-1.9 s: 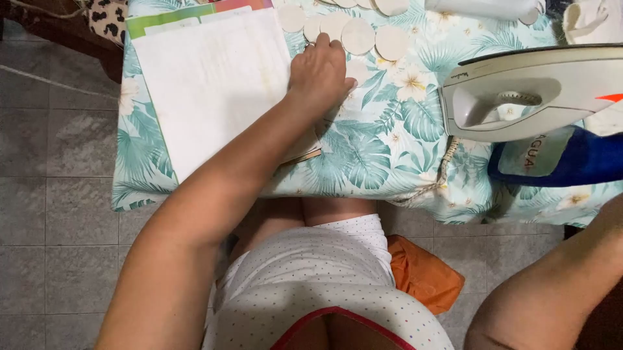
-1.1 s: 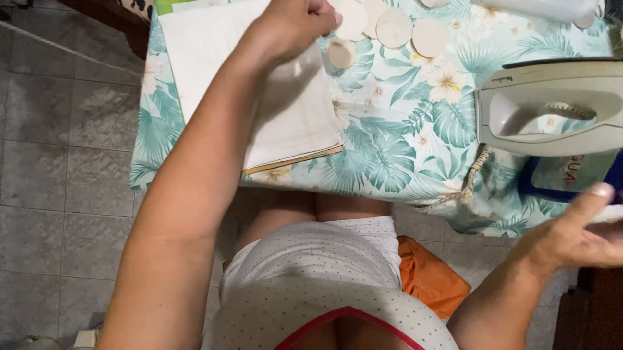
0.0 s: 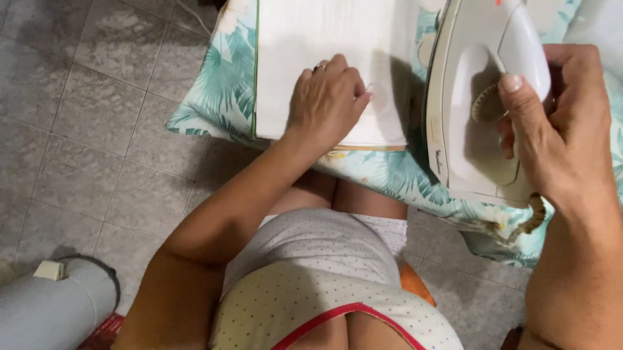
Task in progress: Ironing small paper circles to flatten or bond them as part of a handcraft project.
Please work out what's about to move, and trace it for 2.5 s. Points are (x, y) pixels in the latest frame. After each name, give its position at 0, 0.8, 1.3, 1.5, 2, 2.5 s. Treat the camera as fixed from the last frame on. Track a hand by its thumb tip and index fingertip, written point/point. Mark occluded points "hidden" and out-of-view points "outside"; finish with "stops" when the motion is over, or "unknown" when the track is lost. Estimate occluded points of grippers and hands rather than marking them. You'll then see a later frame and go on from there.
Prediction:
white clothes iron: (484, 102) (366, 100) (355, 88) (357, 94) (360, 85) (381, 87)
stack of colored sheets topped with white cloth: (336, 58) (336, 58) (336, 58) (336, 58) (339, 54) (321, 79)
left hand: (370, 98)/(355, 94) (271, 83)/(269, 68) (268, 81)/(268, 75) (265, 82)/(267, 76) (270, 59)/(255, 42) (283, 90)/(270, 94)
right hand: (509, 75)/(530, 65) (351, 66)/(367, 54) (338, 61)/(363, 53) (342, 67)/(368, 61) (343, 54)/(365, 32) (379, 52)/(400, 35)

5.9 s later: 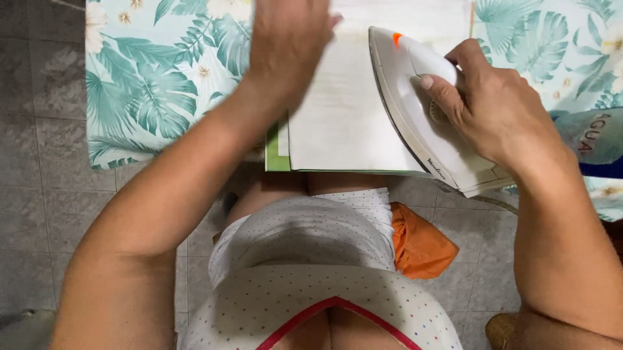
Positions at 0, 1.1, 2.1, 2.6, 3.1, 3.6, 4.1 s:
white clothes iron: (433, 115) (429, 124) (463, 167) (590, 120) (586, 91) (590, 100) (590, 100)
small paper circle: hidden hidden (400, 97) (404, 98) (375, 23) (379, 70) (393, 84)
left hand: (345, 30)/outside (317, 123)/(294, 144) (383, 102)/(372, 83) (397, 99)/(390, 95) (366, 18)/(356, 25) (366, 72)/(361, 63) (291, 103)/(247, 59)
right hand: (425, 79)/(453, 68) (422, 96)/(456, 92) (460, 142)/(493, 150) outside (598, 98)/outside (479, 126)/(467, 106) (392, 85)/(417, 64)

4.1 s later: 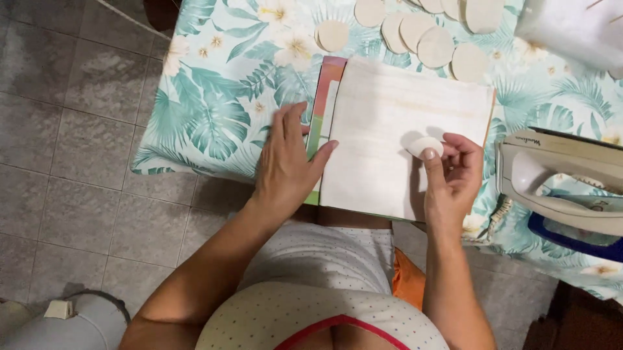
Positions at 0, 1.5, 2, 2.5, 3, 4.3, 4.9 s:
stack of colored sheets topped with white cloth: (397, 141) (372, 164) (381, 161) stops
small paper circle: (425, 148) (457, 100) (444, 100) (444, 89) (438, 88) (435, 92) (431, 95)
bunch of medium paper circles: (462, 10) (462, 10) (462, 10) (462, 10) (462, 10) outside outside
overlapping pair of paper circles: (426, 40) (426, 40) (426, 40) (426, 40) (426, 40) (436, 37) (457, 5)
left hand: (336, 149)/(306, 107) (389, 115)/(396, 94) outside outside outside (462, 16)/(494, 14) outside
right hand: (424, 148)/(448, 135) (469, 103)/(467, 88) (461, 105)/(446, 96) (458, 96)/(441, 92) (450, 100)/(433, 96) (448, 100)/(432, 96) (445, 103)/(429, 99)

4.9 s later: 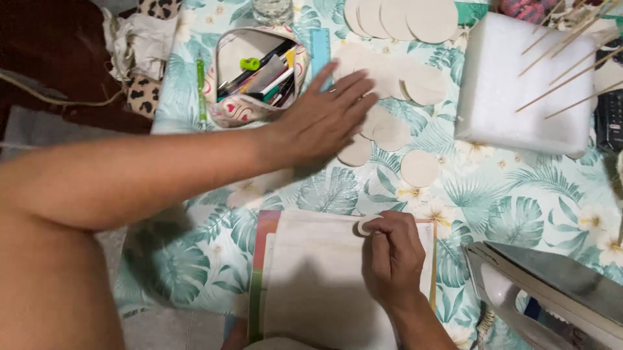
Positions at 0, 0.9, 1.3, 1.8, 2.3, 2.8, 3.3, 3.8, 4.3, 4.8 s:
small paper circle: (368, 226) (368, 226) (367, 226) (367, 225) (369, 233) (349, 238) (351, 236) (345, 241) stops
small paper circle: (310, 144) (310, 144) (310, 144) (313, 143) (306, 139) (297, 122) stops
bunch of medium paper circles: (394, 78) (394, 94) stops
small stack of paper circles: (354, 150) (354, 150) (354, 150) (354, 150) (354, 150) (354, 150) (357, 148) (337, 142) (317, 133) (317, 133)
light blue ruler: (320, 53) (330, 76) (284, 70) (257, 89) stops
left hand: (360, 128)/(378, 92) (310, 113)/(327, 97) (249, 99)/(263, 98) (321, 143)/(320, 128) (307, 142)/(305, 125) (297, 121)/(290, 103) (358, 148)/(340, 131) (332, 143)/(327, 118) (293, 147)/(278, 137) (280, 171)/(270, 160)
right hand: (385, 230)/(368, 227) (385, 228)/(369, 227) (385, 228)/(367, 228) (385, 229)/(368, 227) (385, 233)/(369, 233) (360, 236)/(353, 229) (355, 233)/(350, 230) (354, 234)/(348, 232) (355, 230)/(360, 220) (356, 236)/(362, 221)

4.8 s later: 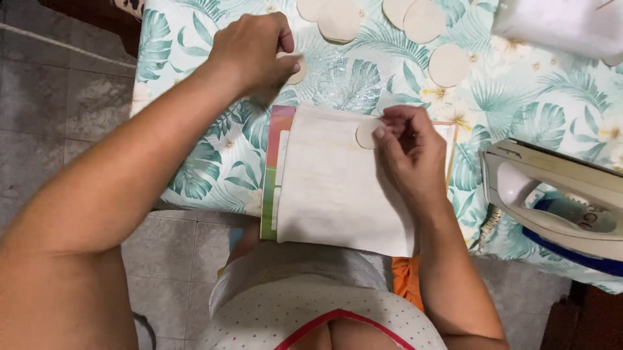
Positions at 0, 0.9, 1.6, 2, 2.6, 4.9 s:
stack of colored sheets topped with white cloth: (352, 180) (344, 180) (366, 147) (356, 164) (335, 194) (326, 198)
left hand: (295, 64)/(284, 51) (306, 153)/(284, 108) (368, 108)/(378, 72) (353, 134)/(361, 98) (254, 230)/(228, 210) unknown
right hand: (379, 129)/(385, 115) (351, 160)/(362, 130) (384, 111)/(400, 77) (372, 134)/(382, 98) (336, 178)/(344, 144) (308, 197)/(399, 104)

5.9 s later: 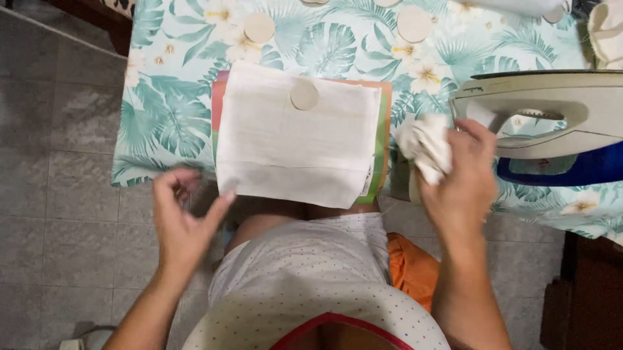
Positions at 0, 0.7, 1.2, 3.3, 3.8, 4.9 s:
stack of colored sheets topped with white cloth: (300, 136) (265, 162) (182, 179) (313, 117) (303, 133) (303, 132)
small paper circle: (304, 94) (304, 94) (304, 94) (304, 94) (301, 81) (333, 22)
crumpled white rag: (425, 146) (393, 93) (299, 48) hidden hidden hidden
left hand: (237, 198)/(203, 179) (212, 178)/(195, 162) (136, 217)/(116, 197) (257, 136)/(217, 100) (244, 151)/(210, 120) outside
right hand: (416, 158)/(438, 134) (393, 108)/(399, 97) (305, 58)/(305, 42) unknown

